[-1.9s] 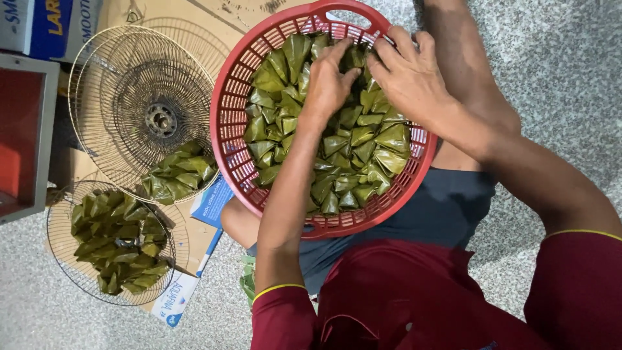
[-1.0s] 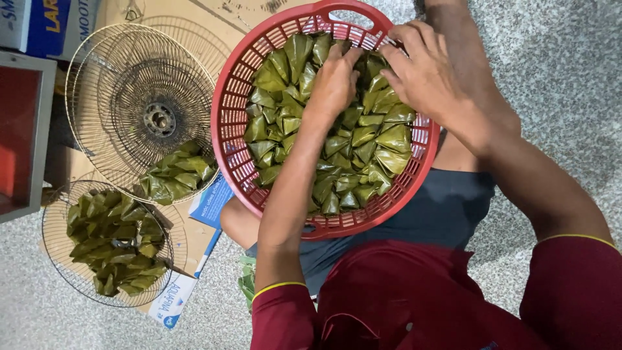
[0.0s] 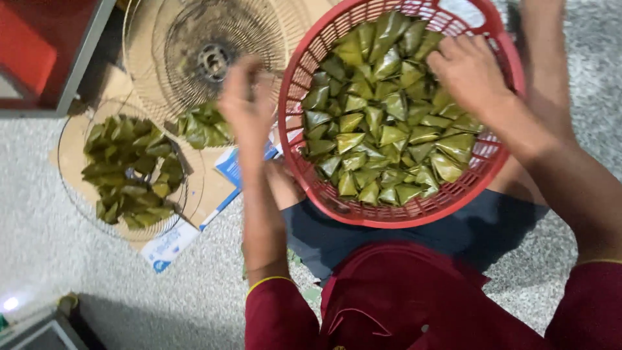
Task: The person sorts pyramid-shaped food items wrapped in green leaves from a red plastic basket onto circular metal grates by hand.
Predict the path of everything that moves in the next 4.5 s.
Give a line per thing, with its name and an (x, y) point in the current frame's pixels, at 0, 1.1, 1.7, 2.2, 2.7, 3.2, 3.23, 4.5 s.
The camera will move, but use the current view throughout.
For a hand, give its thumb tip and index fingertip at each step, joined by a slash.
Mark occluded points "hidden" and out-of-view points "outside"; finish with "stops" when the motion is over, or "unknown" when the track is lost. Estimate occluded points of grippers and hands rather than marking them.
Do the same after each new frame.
green leaf-wrapped pyramid parcel: hidden (224, 101) (349, 149) (356, 150) (380, 147) (438, 34) (441, 35) hidden
left hand: (267, 76)/(259, 57) (242, 104)/(220, 93) (354, 164)/(333, 138) (358, 158)/(342, 137) (384, 155)/(386, 137) (443, 40)/(447, 20) (445, 39)/(449, 20) (254, 119)/(227, 113)
right hand: (441, 68)/(440, 58) (439, 126)/(443, 113) (356, 164)/(364, 126) (360, 166)/(359, 140) (389, 151)/(388, 139) (469, 123)/(478, 108) (470, 123)/(479, 108) (485, 126)/(493, 109)

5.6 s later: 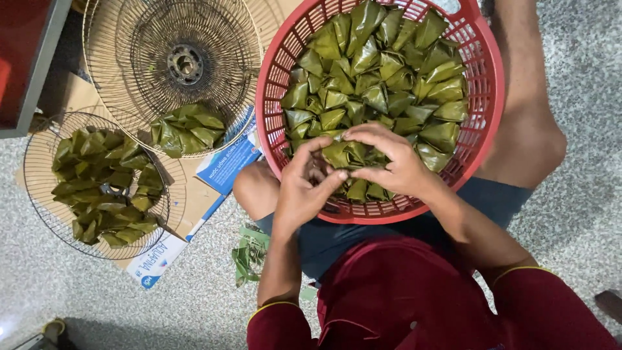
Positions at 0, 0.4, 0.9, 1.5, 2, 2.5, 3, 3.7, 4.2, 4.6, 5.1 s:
green leaf-wrapped pyramid parcel: (342, 155) (346, 156) (349, 157) (356, 156) (377, 152) (396, 62) (430, 23) (418, 16) hidden hidden hidden
left hand: (344, 175)/(328, 140) (346, 171)/(335, 139) (340, 156)/(343, 141) (355, 152)/(351, 147) (369, 164)/(376, 149) (395, 74)/(399, 57) (422, 21)/(426, 9) (413, 43)/(415, 12) (219, 128)/(214, 117) (226, 134)/(213, 118) (326, 179)/(298, 148)
right hand: (349, 172)/(348, 138) (352, 176)/(354, 140) (357, 173)/(361, 142) (358, 174)/(360, 139) (376, 164)/(377, 135) (418, 122)/(436, 78) (454, 120)/(468, 91) (463, 124)/(476, 99) (484, 122)/(498, 105) (483, 118)/(491, 108) (377, 164)/(372, 143)

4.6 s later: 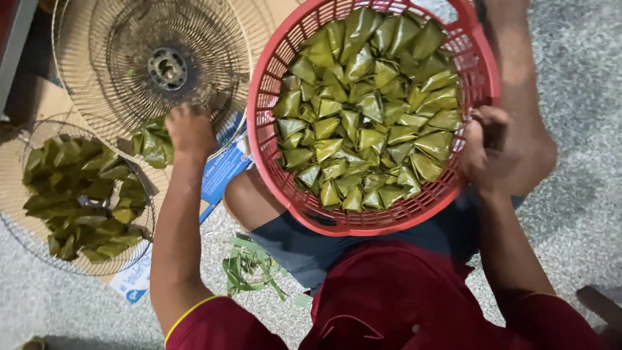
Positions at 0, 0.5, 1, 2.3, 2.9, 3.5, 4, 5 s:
green leaf-wrapped pyramid parcel: hidden (306, 176) (344, 176) (297, 79) hidden hidden hidden hidden
green leaf-wrapped pyramid parcel: hidden hidden hidden hidden hidden (221, 148) (324, 167) (332, 181)
left hand: (209, 137)/(194, 120) (324, 190)/(294, 158) (346, 189)/(331, 156) (195, 170)/(171, 167) (205, 124)/(182, 104) (242, 151)/(207, 149) (324, 189)/(317, 175) (336, 189)/(309, 154)
right hand: (474, 124)/(483, 115) (372, 170)/(368, 149) (350, 191)/(348, 154) (296, 103)/(283, 85) (291, 107)/(283, 82) (321, 153)/(309, 128) (339, 183)/(328, 146) (348, 198)/(331, 166)

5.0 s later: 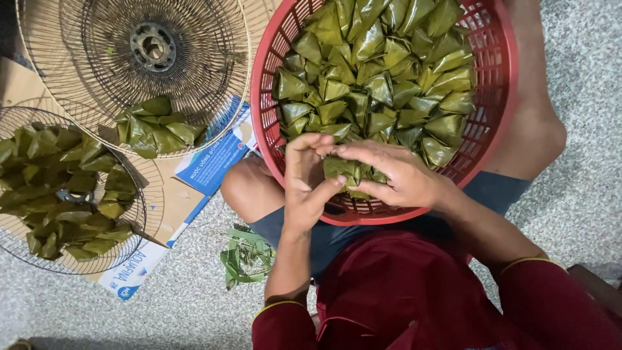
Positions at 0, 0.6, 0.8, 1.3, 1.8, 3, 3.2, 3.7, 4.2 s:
green leaf-wrapped pyramid parcel: (340, 167) (376, 177) (359, 180) (303, 110) (284, 100) hidden hidden hidden hidden
green leaf-wrapped pyramid parcel: (187, 132) (187, 132) (187, 132) (187, 132) (187, 132) (178, 118) (227, 163) (333, 186) (374, 196)
left hand: (344, 176)/(316, 138) (365, 187)/(362, 173) (355, 193)/(352, 184) (320, 196)/(313, 197) (234, 190)/(225, 184) (200, 130)/(182, 103) (245, 177)/(216, 149) (327, 190)/(323, 169) (368, 192)/(366, 184)
right hand: (356, 186)/(342, 151) (376, 188)/(367, 170) (368, 189)/(353, 184) (308, 119)/(296, 118) (284, 106)/(278, 100) (294, 121)/(294, 94) (291, 162)/(275, 131) (341, 196)/(334, 163) (385, 200)/(375, 182)

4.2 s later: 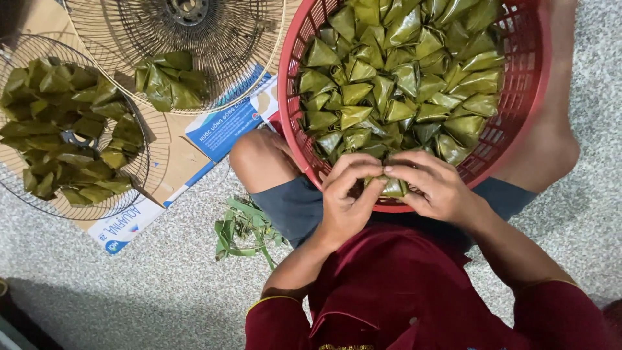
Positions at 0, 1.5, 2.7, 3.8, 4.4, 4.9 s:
green leaf-wrapped pyramid parcel: (389, 182) (308, 101) (309, 106) stops
green leaf-wrapped pyramid parcel: hidden (194, 82) (331, 158) (343, 176) (343, 142) (319, 131)
left hand: (384, 177)/(384, 168) (192, 95)/(177, 78) (319, 178)/(303, 149) (341, 182)/(332, 155) (320, 158)/(313, 149) (230, 160)/(227, 156)
right hand: (396, 190)/(390, 169) (320, 112)/(303, 89) (343, 174)/(340, 139) (346, 201)/(340, 167) (353, 145)/(343, 136) (319, 147)/(312, 143)

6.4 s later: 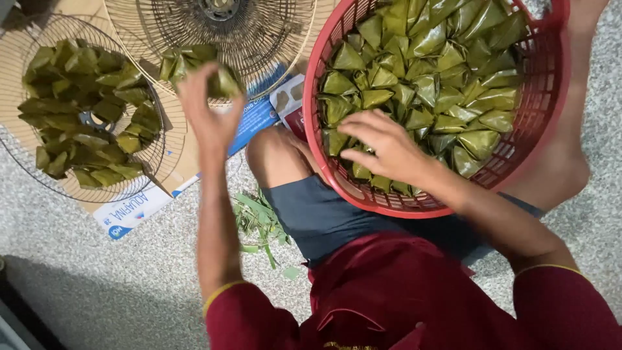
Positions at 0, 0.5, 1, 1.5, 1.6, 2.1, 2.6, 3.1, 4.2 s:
green leaf-wrapped pyramid parcel: (224, 83) (361, 160) (388, 151) (352, 169) (351, 167) (349, 162) (352, 164) hidden hidden
green leaf-wrapped pyramid parcel: (191, 77) (191, 77) (191, 77) (191, 77) (191, 77) (191, 69) (175, 72) (340, 153) (366, 154)
left hand: (232, 83)/(224, 64) (365, 181)/(357, 133) (266, 163)/(244, 129) (264, 156)/(246, 133) (252, 153)/(232, 134) (209, 83)/(180, 60) (192, 77)/(163, 51) (326, 158)/(325, 116) (353, 160)/(353, 147)
right hand: (344, 151)/(338, 129) (362, 180)/(372, 137) (394, 170)/(406, 135) (357, 178)/(339, 163) (355, 179)/(342, 159) (355, 175)/(345, 158) (368, 159)/(363, 140) (349, 181)/(343, 125) (362, 172)/(361, 168)

